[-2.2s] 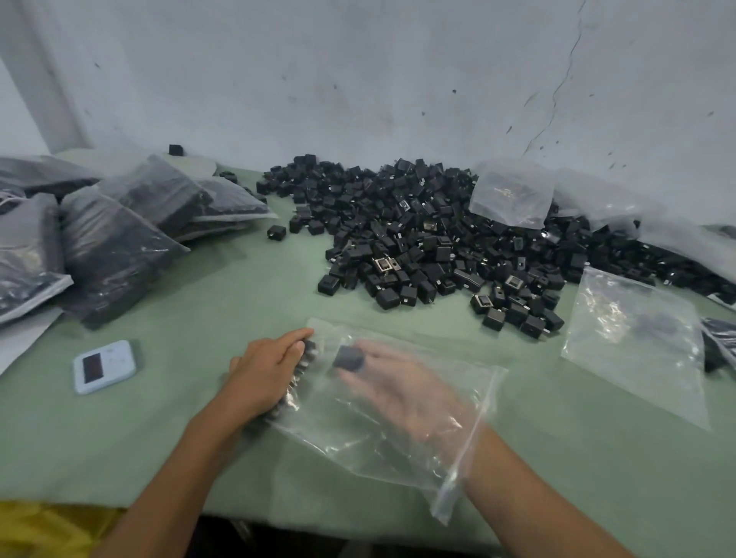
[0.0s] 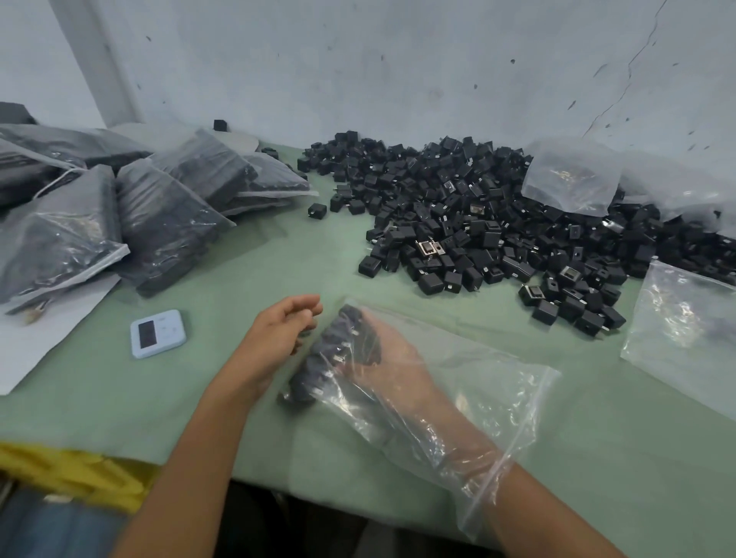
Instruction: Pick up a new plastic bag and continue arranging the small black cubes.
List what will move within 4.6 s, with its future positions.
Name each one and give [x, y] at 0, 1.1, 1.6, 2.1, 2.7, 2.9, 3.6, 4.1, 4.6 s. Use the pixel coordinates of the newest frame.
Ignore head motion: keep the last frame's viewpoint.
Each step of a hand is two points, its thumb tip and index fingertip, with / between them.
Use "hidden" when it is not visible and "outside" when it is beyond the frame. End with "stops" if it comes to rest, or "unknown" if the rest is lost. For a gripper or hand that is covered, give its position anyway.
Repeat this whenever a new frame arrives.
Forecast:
small black cube: [545, 312] [545, 312] [545, 312] [545, 312] [569, 312] [622, 409] [382, 321] [400, 338] [399, 335]
left hand: [306, 314]/[320, 302] [322, 327]/[336, 301] [347, 315]/[360, 297] stops
right hand: [341, 362]/[362, 308] [343, 360]/[359, 311] [350, 341]/[352, 319] [527, 445]/[506, 441] [574, 306]/[567, 299] [626, 439]/[600, 394] [376, 329]/[382, 308] [374, 339]/[381, 324] [379, 338]/[383, 331]

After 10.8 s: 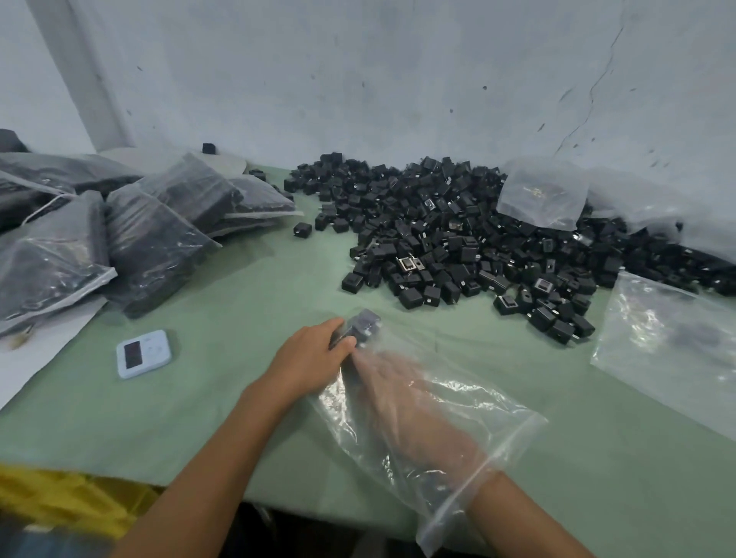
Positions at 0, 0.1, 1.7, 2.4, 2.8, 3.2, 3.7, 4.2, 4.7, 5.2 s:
clear zip bag being filled: [420, 420] [420, 416] [406, 400] [413, 419] [405, 406] [409, 412] [408, 420] [417, 438] [423, 432] [413, 427]
small black cube: [432, 296] [432, 296] [439, 302] [545, 505] [431, 446] [351, 408] [324, 400] [332, 412] [329, 402] hidden
left hand: [350, 336]/[341, 319] [346, 335]/[342, 331] [456, 448]/[455, 499] [466, 508]/[474, 486] [466, 512]/[475, 480] [462, 509]/[473, 462] outside/[491, 493] [333, 419]/[345, 399] [314, 372]/[295, 349] [311, 376]/[292, 348]

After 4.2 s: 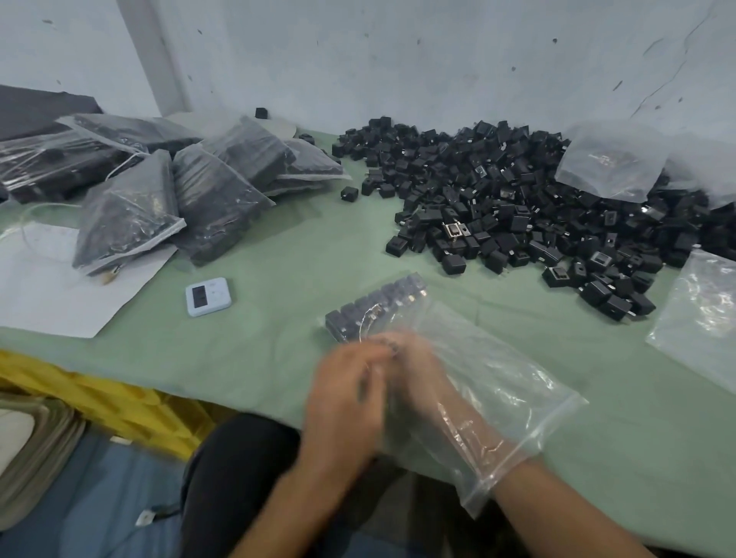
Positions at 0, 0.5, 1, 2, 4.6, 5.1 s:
clear zip bag being filled: [454, 391] [459, 389] [450, 383] [437, 353] [467, 383] [451, 395]
handful of black cubes: hidden hidden [493, 230] [470, 260] [515, 302] [515, 302]
left hand: [376, 362]/[388, 347] [358, 324]/[340, 302] [355, 327]/[338, 302] [359, 336]/[342, 303] [471, 397]/[475, 382] [349, 334]/[336, 302]
right hand: [378, 349]/[365, 355] [382, 349]/[360, 365] [588, 427]/[575, 435] [448, 255]/[455, 246] unknown

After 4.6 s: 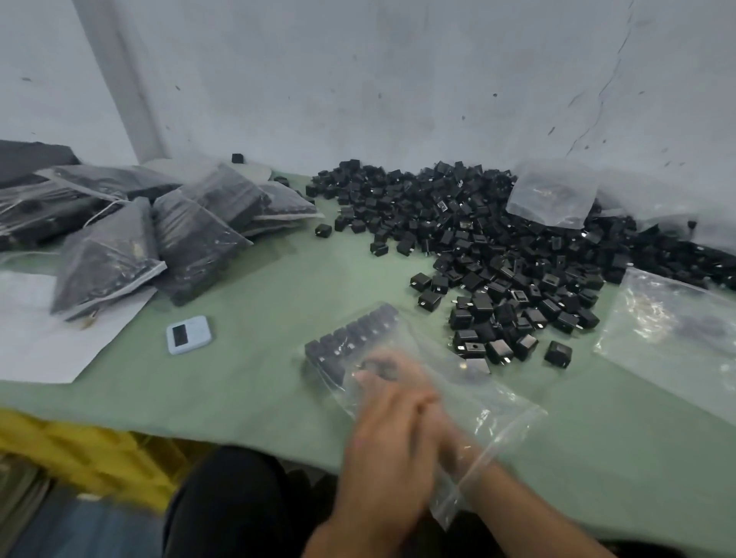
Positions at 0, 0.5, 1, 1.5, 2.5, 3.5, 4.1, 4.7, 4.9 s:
clear zip bag being filled: [431, 397] [425, 413] [425, 414] [426, 416] [418, 419] [404, 387] [418, 404] [422, 419] [423, 419]
small black cube: [476, 368] [476, 368] [476, 368] [476, 368] [476, 368] [424, 411] [418, 394] [365, 362] [361, 362]
left hand: [435, 408]/[439, 395] [327, 362]/[314, 333] [333, 367]/[319, 333] [340, 375]/[325, 335] [341, 349]/[315, 329] stops

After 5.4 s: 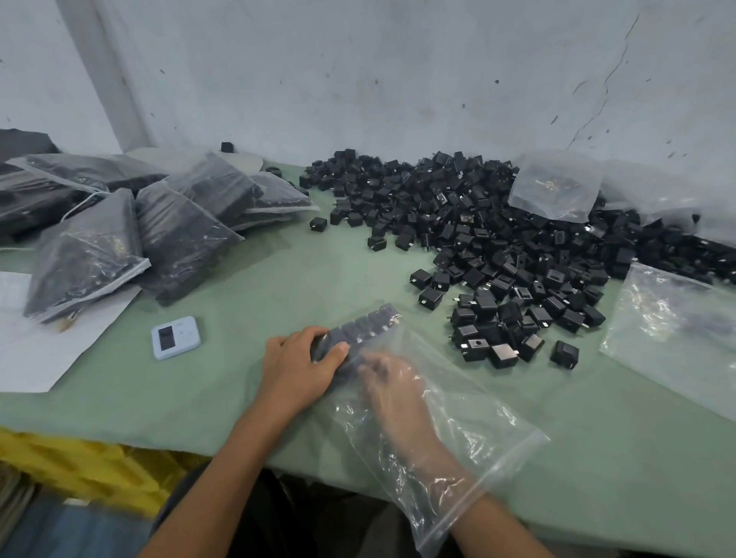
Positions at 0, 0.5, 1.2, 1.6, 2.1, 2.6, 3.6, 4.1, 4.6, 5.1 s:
clear zip bag being filled: [431, 423] [431, 421] [419, 426] [421, 425] [419, 423] [415, 417] [421, 413] [423, 421] [425, 424] [426, 428]
small black cube: [503, 356] [503, 356] [503, 356] [502, 355] [564, 363] [472, 447] [397, 362] [384, 361] [375, 358] [377, 360]
right hand: [364, 363]/[355, 362] [360, 363]/[349, 371] [565, 465]/[537, 445] [500, 369]/[501, 340] [574, 365]/[549, 351] [478, 469]/[457, 436] [389, 354]/[385, 345] [376, 363]/[370, 351] [369, 356]/[364, 345] [356, 367]/[358, 347]

